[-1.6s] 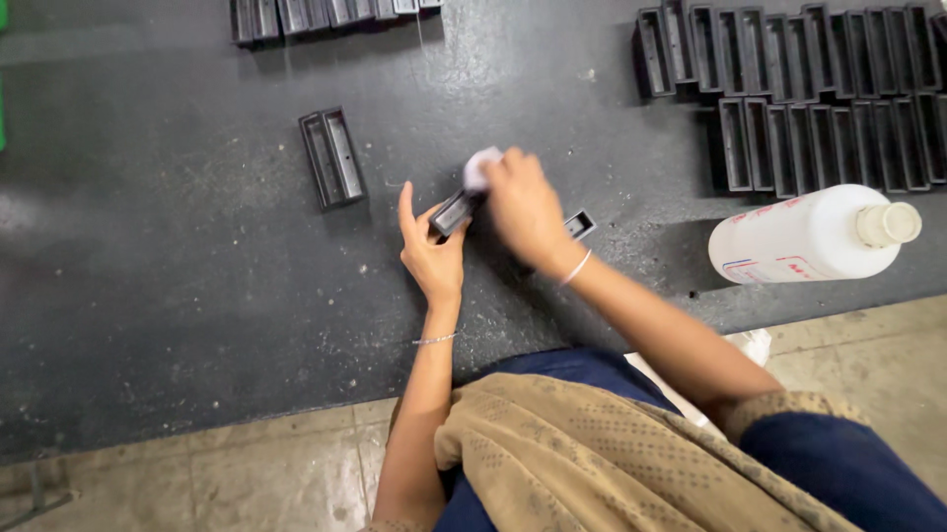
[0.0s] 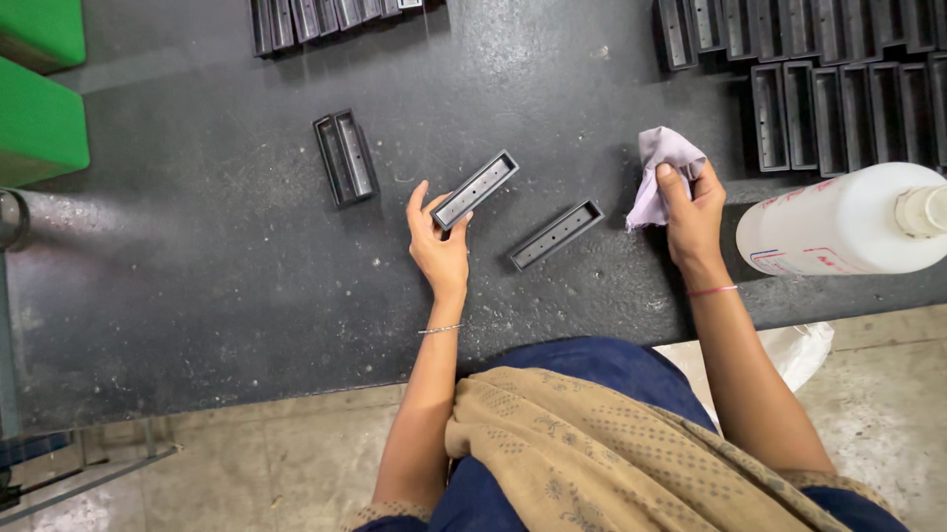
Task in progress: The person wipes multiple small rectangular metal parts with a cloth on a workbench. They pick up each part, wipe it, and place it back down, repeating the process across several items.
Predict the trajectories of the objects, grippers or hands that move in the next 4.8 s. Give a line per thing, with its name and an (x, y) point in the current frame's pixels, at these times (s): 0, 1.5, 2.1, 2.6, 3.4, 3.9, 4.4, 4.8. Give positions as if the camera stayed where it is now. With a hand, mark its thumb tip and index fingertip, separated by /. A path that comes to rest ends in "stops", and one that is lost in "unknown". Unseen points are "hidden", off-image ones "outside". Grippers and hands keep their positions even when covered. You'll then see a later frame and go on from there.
pale lilac cloth: (661, 170) (654, 172) (653, 169) (508, 199) (482, 300) (570, 283) (663, 213) (656, 216)
black rectangular metal part: (475, 189) (467, 200) (462, 221) (500, 261) (485, 223) (451, 235) stops
left hand: (469, 213)/(423, 182) (450, 217)/(440, 199) (430, 203)/(450, 198) (474, 207)/(497, 192) (459, 182)/(479, 167) (424, 190)/(452, 167) (429, 197)/(455, 176) (433, 209)/(455, 180)
right hand: (663, 167)/(664, 148) (656, 169)/(657, 149) (653, 165)/(653, 147) (535, 214)/(508, 176) (524, 320)/(475, 301) (598, 287)/(562, 268) (665, 212)/(670, 187) (659, 215)/(663, 193)

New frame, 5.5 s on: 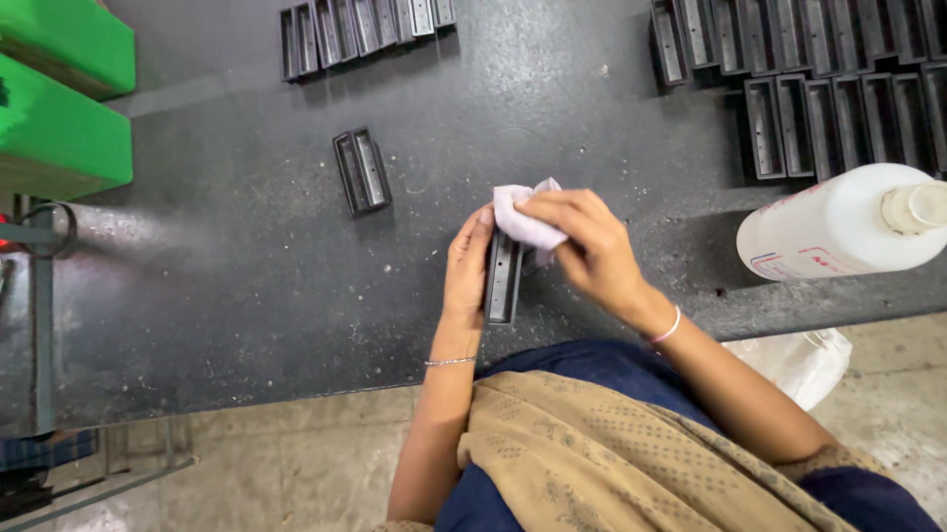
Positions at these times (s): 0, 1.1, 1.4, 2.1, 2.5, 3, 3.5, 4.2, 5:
pale lilac cloth: (525, 216) (527, 329) (532, 331) (534, 328) (532, 327) (625, 248) (641, 246) stops
black rectangular metal part: (505, 273) (436, 240) (430, 244) (435, 243) (435, 241) (415, 219) (428, 170) (389, 151) (409, 238)
pair of black rectangular parts: (361, 171) (361, 171) (361, 171) (361, 171) (361, 171) (361, 171) (361, 171) (363, 157) (380, 236)
left hand: (484, 215)/(507, 203) (409, 205)/(439, 192) (410, 205)/(450, 196) (413, 209)/(439, 196) (412, 209)/(444, 199) (446, 205)/(414, 186) (445, 197)/(432, 204) (428, 159)/(359, 141) (433, 247)/(381, 209)
right hand: (555, 238)/(527, 208) (570, 335)/(525, 327) (579, 334)/(530, 324) (582, 332)/(533, 320) (581, 331)/(531, 319) (637, 249)/(630, 227) (650, 245)/(650, 224) (650, 245)/(653, 224) (649, 255)/(650, 232)

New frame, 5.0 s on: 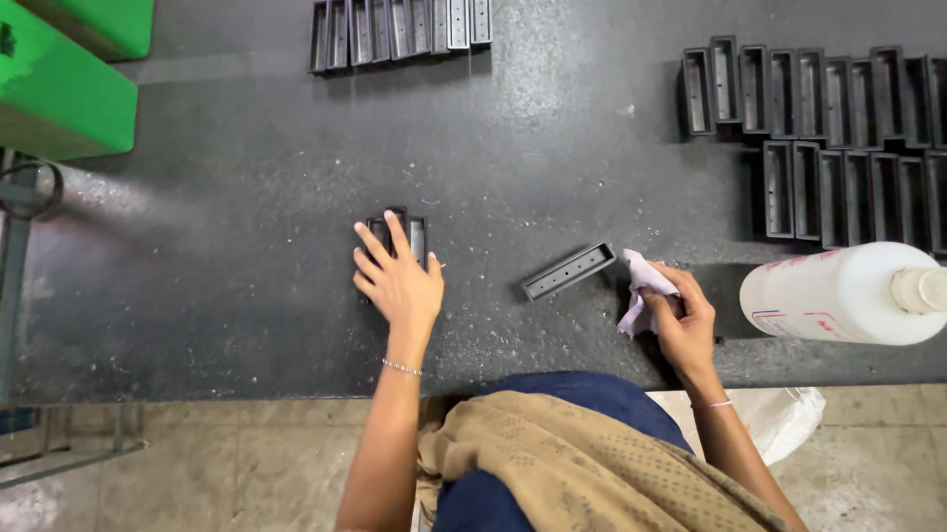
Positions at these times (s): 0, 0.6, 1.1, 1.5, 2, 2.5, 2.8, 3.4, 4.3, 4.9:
pale lilac cloth: (642, 290) (681, 187) (697, 203) (686, 206) stops
pair of black rectangular parts: (388, 241) (390, 242) (390, 261) stops
three black rectangular parts: (339, 34) (339, 34) (339, 34) (339, 34) (354, 31) (363, 36) (368, 49) (277, 173) outside outside
pair of black rectangular parts: (391, 28) (391, 28) (391, 28) (391, 28) (420, 32) (425, 44) (434, 48) (386, 131) outside outside
left hand: (434, 256)/(387, 212) (455, 239)/(393, 213) (402, 123)/(384, 72) (400, 68)/(408, 60) (407, 46)/(387, 31) (402, 55)/(380, 39) (394, 60)/(380, 52) (326, 183)/(302, 179) outside outside
right hand: (648, 292)/(651, 269) (695, 214)/(686, 180) (695, 222)/(721, 182) (517, 162)/(514, 140) (437, 43)/(457, 38) (444, 58)/(456, 58) (455, 65)/(468, 57) (418, 134)/(431, 121) (53, 297)/(61, 285) outside

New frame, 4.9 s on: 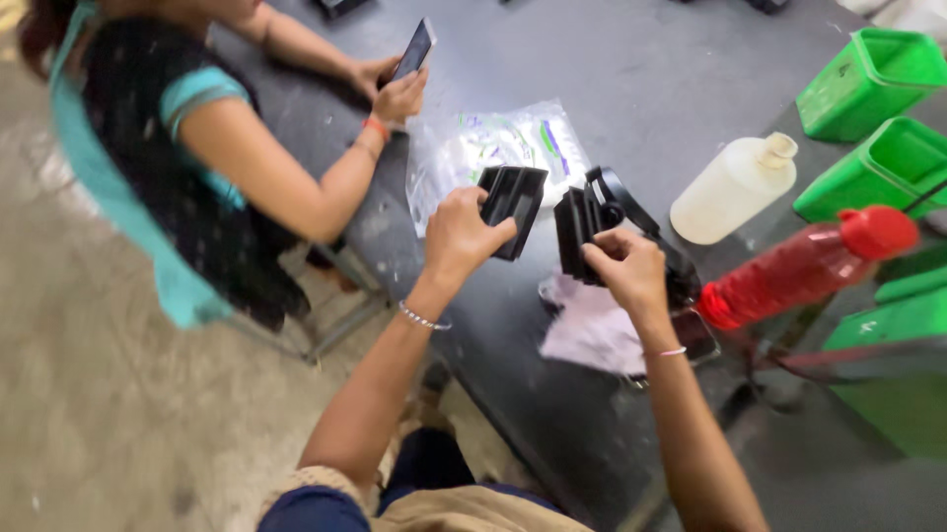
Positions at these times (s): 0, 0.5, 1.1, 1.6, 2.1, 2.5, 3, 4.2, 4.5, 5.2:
three black rectangular parts: (509, 207) (529, 93) (559, 58) (551, 44) stops
pair of black rectangular parts: (583, 232) (576, 105) (588, 60) stops
left hand: (509, 219)/(484, 199) (541, 106)/(526, 91) (584, 70)/(565, 53) (577, 150)/(585, 116) (569, 487)/(591, 481) outside outside outside outside outside
right hand: (588, 247)/(595, 242) (582, 120)/(593, 122) (586, 68)/(602, 65) (539, 215)/(547, 203) outside outside outside outside outside outside

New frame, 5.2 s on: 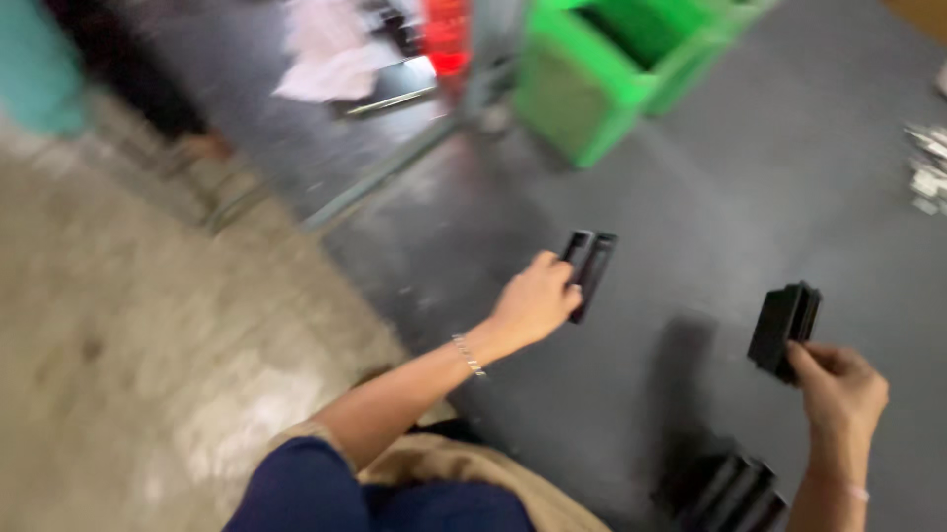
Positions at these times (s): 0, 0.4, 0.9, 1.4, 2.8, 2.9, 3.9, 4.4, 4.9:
pair of black rectangular parts: (587, 273) (187, 251) (47, 140) outside outside outside hidden hidden hidden
pair of black rectangular parts: (784, 331) (444, 279) (294, 177) (291, 44) outside outside hidden hidden hidden
left hand: (575, 292)/(561, 283) (284, 276)/(274, 277) (182, 210)/(177, 210) (213, 46)/(209, 49) outside outside (308, 126)/(324, 122) (205, 420)/(223, 431) (467, 435)/(484, 438)
right hand: (795, 350)/(807, 353) (497, 292)/(500, 290) (351, 208)/(359, 210) (335, 90)/(347, 93) outside outside (208, 204)/(228, 204) (267, 399)/(296, 395) (465, 504)/(494, 503)

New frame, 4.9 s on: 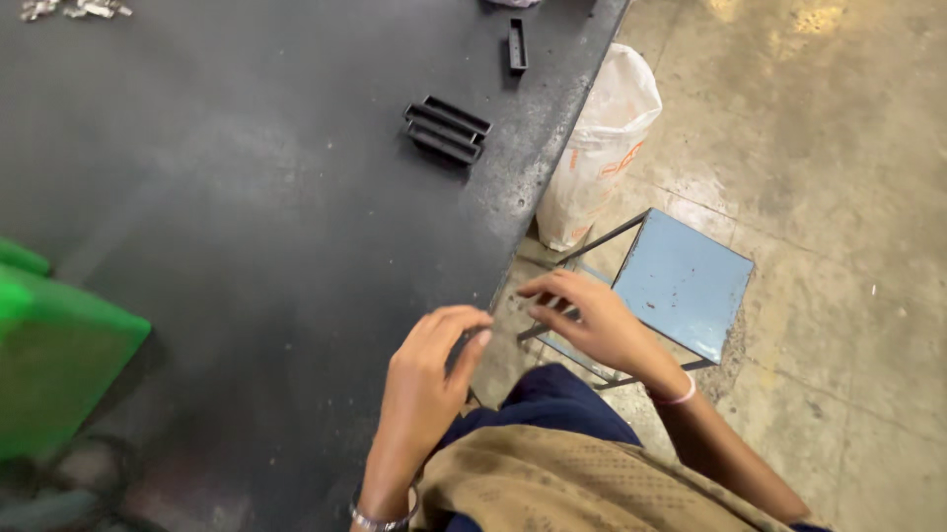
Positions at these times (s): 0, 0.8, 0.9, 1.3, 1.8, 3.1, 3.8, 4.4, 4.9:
pale lilac cloth: (511, 3) (511, 3) (511, 3) (511, 3) (511, 3) (479, 12) (484, 60) (506, 76) (499, 111)
black rectangular metal part: (516, 46) (516, 46) (516, 46) (516, 46) (516, 46) (512, 54) (498, 50) (482, 87) (485, 98)
pair of black rectangular parts: (442, 137) (442, 137) (442, 137) (442, 137) (442, 137) (442, 137) (442, 137) (442, 137) (432, 154)
left hand: (478, 336)/(475, 320) (405, 305)/(403, 297) (411, 300)/(409, 293) (511, 213)/(506, 209) (464, 211)/(449, 205) (512, 126)/(466, 105) (494, 112)/(453, 85) (488, 146)/(461, 146) (422, 202)/(407, 202)
right hand: (531, 318)/(519, 296) (512, 331)/(504, 319) (514, 319)/(505, 309) (559, 239)/(547, 229) (539, 172)/(527, 167) (473, 19)/(460, 7) (479, 64)/(468, 58) (498, 79)/(482, 70) (490, 119)/(465, 115)

